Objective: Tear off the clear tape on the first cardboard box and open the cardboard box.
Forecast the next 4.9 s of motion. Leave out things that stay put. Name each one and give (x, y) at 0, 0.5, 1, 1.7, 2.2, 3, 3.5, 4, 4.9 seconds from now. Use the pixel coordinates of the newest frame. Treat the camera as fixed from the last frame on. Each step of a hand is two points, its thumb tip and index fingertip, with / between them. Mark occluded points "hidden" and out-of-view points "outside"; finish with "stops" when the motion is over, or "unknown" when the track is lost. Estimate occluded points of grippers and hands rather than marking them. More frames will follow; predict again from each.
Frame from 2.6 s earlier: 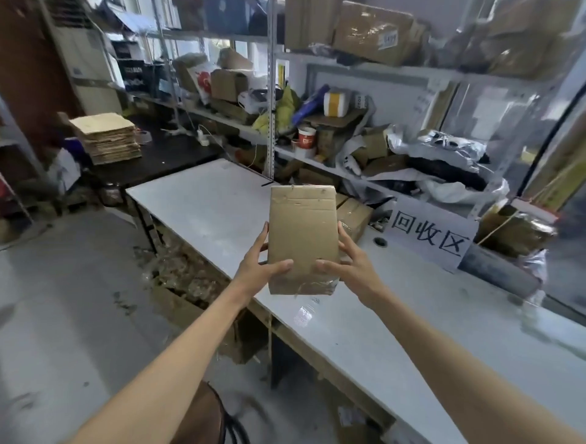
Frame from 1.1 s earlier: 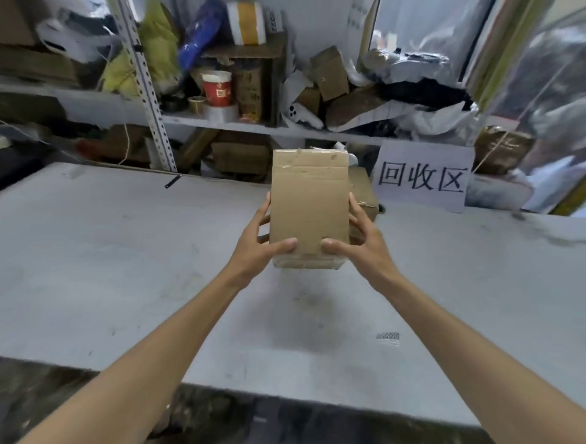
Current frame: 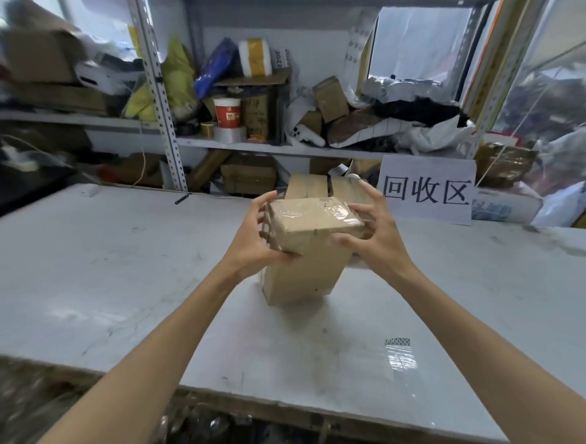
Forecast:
brown cardboard box: (309, 250) (289, 253) (292, 256) (294, 253) (286, 250) (276, 255) (271, 244) stops
left hand: (300, 258)/(277, 193) (283, 264)/(262, 199) (295, 263)/(267, 203) (288, 257)/(260, 196) (278, 257)/(259, 196) (308, 252)/(256, 170) (300, 256)/(277, 172) (303, 253)/(280, 168) (307, 255)/(283, 167)
right hand: (329, 237)/(352, 187) (312, 242)/(317, 230) (321, 243)/(324, 230) (322, 247)/(338, 214) (328, 224)/(353, 181) (305, 231)/(300, 209) (308, 236)/(314, 233) (299, 238)/(300, 212) (299, 237)/(305, 224)

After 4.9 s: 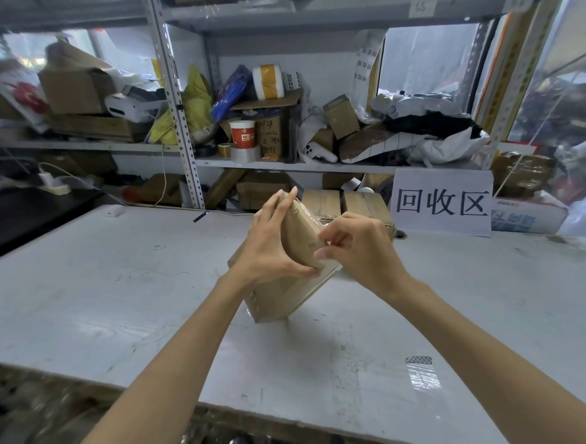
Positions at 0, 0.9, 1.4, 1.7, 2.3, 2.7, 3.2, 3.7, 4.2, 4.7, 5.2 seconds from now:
brown cardboard box: (288, 263) (285, 261) (285, 267) (289, 254) (284, 257) (284, 257) (286, 257) (285, 275) (272, 265) (269, 264) (268, 276)
strip of clear tape: hidden hidden hidden hidden hidden hidden hidden (315, 248) (314, 236) (310, 244) (302, 225)
left hand: (322, 272)/(297, 186) (308, 265)/(283, 191) (298, 264)/(272, 197) (305, 268)/(288, 210) (303, 239)/(283, 208) (300, 239)/(286, 204) (308, 258)/(287, 198) (296, 273)/(260, 202) (273, 282)/(236, 206) (273, 281)/(229, 210) (277, 261)/(225, 206)
right hand: (314, 254)/(320, 241) (325, 248)/(328, 215) (321, 238)/(325, 237) (320, 223)/(335, 188) (316, 235)/(316, 237) (314, 236)/(316, 232) (318, 245)/(320, 241) (314, 254)/(321, 247) (326, 226)/(324, 223) (319, 235)/(315, 244) (320, 224)/(316, 205)

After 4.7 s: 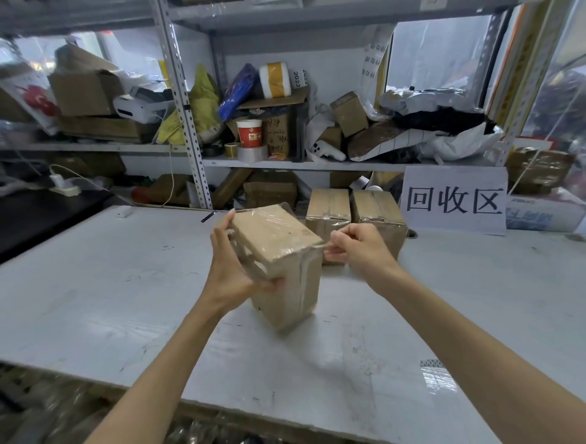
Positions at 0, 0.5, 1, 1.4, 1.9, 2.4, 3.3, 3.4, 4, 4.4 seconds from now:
brown cardboard box: (280, 265) (279, 278) (287, 283) (285, 280) (282, 274) (271, 270) (273, 273) (275, 273) (285, 268) (286, 270)
strip of clear tape: (321, 244) (314, 226) (319, 228) (316, 231) (326, 235) (301, 249) (311, 254) (313, 255) (319, 257) (325, 258)
left hand: (285, 282)/(239, 210) (289, 263)/(234, 206) (298, 259)/(243, 203) (300, 262)/(248, 200) (297, 277)/(254, 203) (294, 281)/(250, 203) (285, 245)/(245, 211) (287, 247)/(248, 213) (302, 248)/(267, 207) (302, 248)/(263, 205)
right hand: (331, 235)/(327, 244) (332, 224)/(328, 204) (313, 237)/(315, 233) (319, 240)/(319, 237) (319, 241)/(315, 228) (289, 264)/(288, 244) (297, 259)/(299, 248) (302, 260)/(303, 247) (320, 256)/(316, 253) (315, 254)/(320, 251)

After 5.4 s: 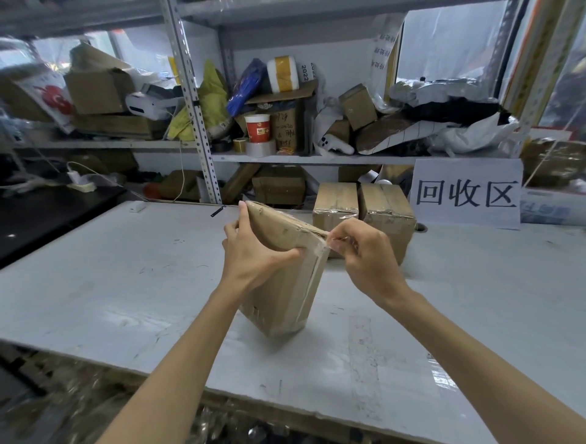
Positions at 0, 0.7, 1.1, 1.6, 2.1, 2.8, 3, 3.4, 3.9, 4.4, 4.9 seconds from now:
brown cardboard box: (285, 269) (288, 273) (290, 273) (292, 274) (289, 275) (287, 273) (286, 273) (283, 264) (275, 267) stops
strip of clear tape: (327, 239) (323, 238) (325, 240) (325, 236) (322, 236) (322, 238) (327, 241) (327, 245) (303, 250) (315, 227) (308, 229)
left hand: (305, 250)/(242, 199) (314, 259)/(247, 202) (318, 251)/(250, 201) (321, 253)/(249, 203) (320, 257)/(248, 204) (322, 253)/(248, 201) (327, 253)/(249, 202) (322, 264)/(244, 198) (311, 250)/(238, 199) (298, 243)/(229, 201) (288, 240)/(234, 205)
right hand: (333, 240)/(329, 242) (320, 233)/(326, 231) (329, 238)/(332, 242) (320, 230)/(328, 229) (320, 232)/(326, 230) (319, 236)/(328, 238) (317, 238)/(329, 229) (322, 241)/(327, 237) (307, 257)/(294, 257) (315, 225)/(325, 230) (308, 224)/(305, 214)

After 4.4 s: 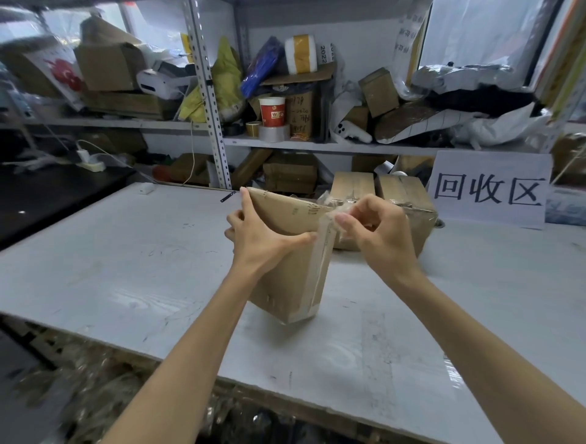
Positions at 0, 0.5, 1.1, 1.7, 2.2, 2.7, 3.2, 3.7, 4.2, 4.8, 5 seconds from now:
brown cardboard box: (288, 255) (289, 258) (294, 243) (294, 264) (298, 261) (299, 252) (303, 254) (301, 261) (301, 253) (301, 253) (304, 247)
strip of clear tape: (336, 217) (329, 218) (345, 240) (332, 281) (334, 284) (327, 251) (331, 233) (331, 228) (319, 220) (311, 239) (319, 230)
left hand: (317, 233)/(243, 186) (307, 229)/(248, 190) (305, 253)/(262, 187) (300, 267)/(267, 213) (305, 270)/(256, 199) (300, 215)/(258, 195) (306, 231)/(254, 194) (305, 246)/(265, 202) (304, 240)/(258, 203) (305, 241)/(259, 202) (309, 248)/(260, 202)
right hand: (336, 215)/(346, 220) (328, 213)/(326, 202) (334, 196)/(346, 196) (334, 252)/(334, 247) (340, 253)/(342, 249) (327, 246)/(324, 226) (330, 215)/(331, 214) (334, 226)/(339, 218) (319, 227)/(320, 218) (311, 248)/(311, 236) (324, 247)/(330, 237)

